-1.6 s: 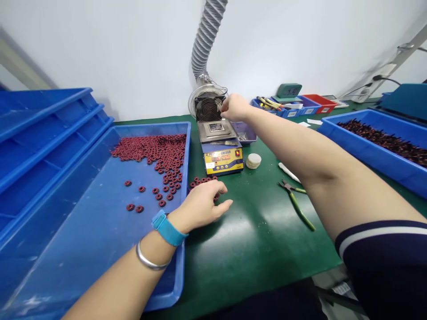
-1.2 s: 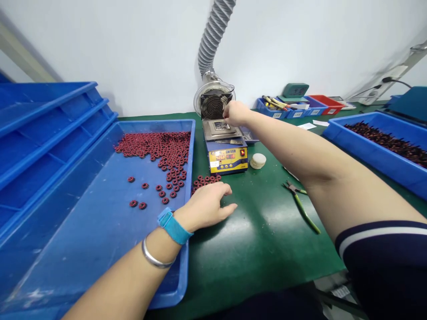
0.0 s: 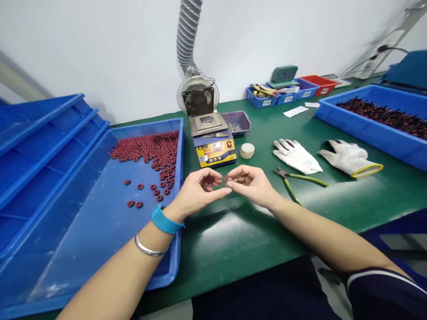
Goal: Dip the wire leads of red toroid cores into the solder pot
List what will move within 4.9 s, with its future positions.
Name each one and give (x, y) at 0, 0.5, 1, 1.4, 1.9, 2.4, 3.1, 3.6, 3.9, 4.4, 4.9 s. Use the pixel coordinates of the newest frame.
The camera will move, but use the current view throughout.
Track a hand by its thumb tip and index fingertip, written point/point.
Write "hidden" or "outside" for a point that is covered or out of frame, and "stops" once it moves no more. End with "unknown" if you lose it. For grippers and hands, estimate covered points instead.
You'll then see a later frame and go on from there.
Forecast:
red toroid core: (228, 180) (230, 185) (232, 182) (231, 183) (183, 200) (146, 213) (142, 217) stops
red toroid core: hidden hidden hidden hidden hidden hidden (223, 171) (218, 183) (221, 181) (219, 113) (209, 110)
left hand: (232, 190)/(223, 181) (221, 170)/(214, 177) (223, 180)/(216, 178) (211, 166)/(205, 168) (185, 179)/(180, 175) (146, 219)/(144, 218) (215, 170)/(210, 169) (223, 172)/(209, 188) (189, 149)/(187, 172) (227, 179)/(217, 186) (228, 188)/(220, 190)
right hand: (225, 189)/(230, 179) (229, 192)/(232, 185) (231, 190)/(233, 183) (230, 190)/(232, 184) (222, 196)/(221, 185) (211, 196)/(212, 189) (225, 173)/(221, 168) (220, 186)/(219, 182) (222, 182)/(220, 178) (220, 116)/(219, 115) (211, 111)/(210, 108)

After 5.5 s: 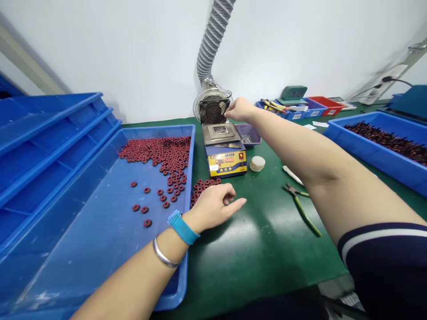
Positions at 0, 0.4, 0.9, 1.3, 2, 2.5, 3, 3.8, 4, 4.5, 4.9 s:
red toroid core: (225, 114) (227, 117) (223, 123) (226, 126) (191, 184) (162, 231) hidden hidden hidden hidden hidden
red toroid core: hidden hidden hidden hidden hidden (217, 204) (233, 181) (233, 191) (234, 192) stops
left hand: (245, 201)/(235, 203) (244, 201)/(233, 202) (243, 205)/(234, 205) (240, 186)/(231, 184) (216, 184)/(208, 176) (169, 224)/(162, 216) (230, 178)/(224, 176) (239, 185)/(229, 190) (225, 174)/(218, 179) (231, 189)/(226, 187) (234, 188)/(226, 189)
right hand: (226, 116)/(227, 116) (226, 117)/(228, 119) (222, 123)/(225, 116) (224, 124)/(227, 126) (219, 217)/(221, 209) (215, 209)/(216, 206) (235, 188)/(234, 182) (234, 198)/(230, 190) (234, 199)/(230, 190) (232, 199)/(227, 191) (232, 203)/(227, 194)

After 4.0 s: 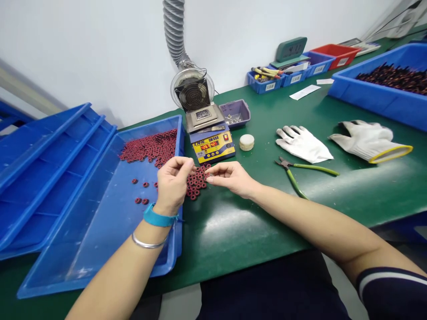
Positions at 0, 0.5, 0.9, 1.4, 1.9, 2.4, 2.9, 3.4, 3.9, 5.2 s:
red toroid core: (207, 176) (206, 176) (207, 177) (209, 180) (217, 153) (200, 94) (199, 104) (199, 105) (201, 107) (140, 217)
left hand: (194, 160)/(191, 165) (203, 173)/(201, 171) (206, 172)/(202, 174) (209, 173)/(205, 174) (193, 161)/(188, 167) (208, 194)/(209, 205) (205, 200)/(205, 207) (208, 211)/(202, 216) (206, 180)/(204, 186) (133, 197)/(137, 192)
right hand: (206, 182)/(205, 174) (205, 182)/(204, 175) (206, 186)/(203, 178) (205, 186)/(205, 180) (210, 156)/(210, 152) (199, 95)/(203, 93) (197, 105)/(200, 93) (193, 104)/(196, 96) (185, 108)/(195, 111) (220, 190)/(216, 184)

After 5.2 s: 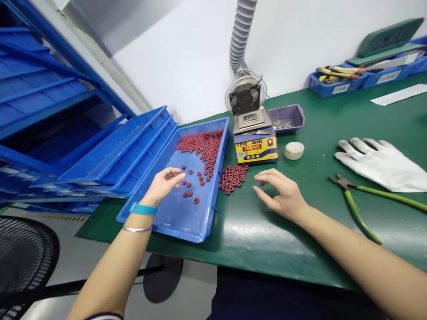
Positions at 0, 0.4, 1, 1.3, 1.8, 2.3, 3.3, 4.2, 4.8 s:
left hand: (186, 175)/(187, 173) (247, 157)/(289, 184) (241, 160)/(298, 183) (243, 156)/(302, 183) (240, 155)/(297, 179) (236, 155)/(295, 177) (223, 154)/(226, 141) (261, 178)/(253, 178) (244, 154)/(237, 162)
right hand: (256, 188)/(254, 181) (260, 191)/(254, 180) (256, 196)/(249, 184) (262, 193)/(253, 183) (264, 192)/(252, 182) (266, 190)/(251, 181) (238, 187)/(240, 183) (252, 185)/(259, 181) (257, 180)/(263, 174)

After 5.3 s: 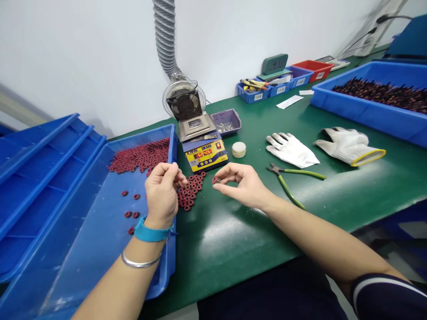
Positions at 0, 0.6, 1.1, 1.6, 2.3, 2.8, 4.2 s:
red toroid core: (216, 180) (193, 109) (189, 115) (188, 117) (200, 159) (197, 177) hidden
left hand: (183, 164)/(180, 175) (230, 210)/(227, 203) (230, 223)/(228, 208) (230, 227)/(227, 210) (209, 173)/(206, 171) (202, 173)/(194, 173) (206, 187)/(201, 177)
right hand: (211, 191)/(217, 180) (194, 109)/(196, 110) (189, 117)/(192, 107) (184, 115)/(188, 108) (192, 166)/(201, 159) (211, 191)/(213, 182) (204, 184)/(207, 176)

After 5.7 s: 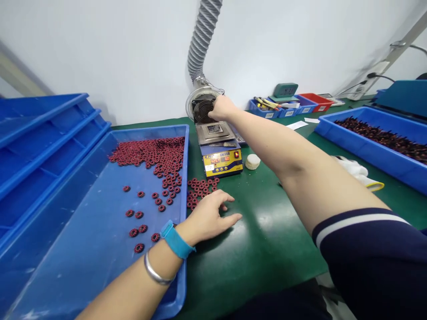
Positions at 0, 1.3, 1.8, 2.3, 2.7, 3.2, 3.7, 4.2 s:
red toroid core: hidden (207, 110) (212, 122) (241, 195) (244, 199) (138, 233) (138, 256) (138, 256)
red toroid core: hidden hidden hidden hidden hidden hidden (202, 211) (243, 192)
left hand: (241, 217)/(235, 204) (239, 226)/(234, 205) (235, 197)/(228, 189) (248, 203)/(237, 191) (254, 204)/(239, 199) (148, 236)/(142, 232) (149, 226)/(131, 223) (254, 200)/(242, 189)

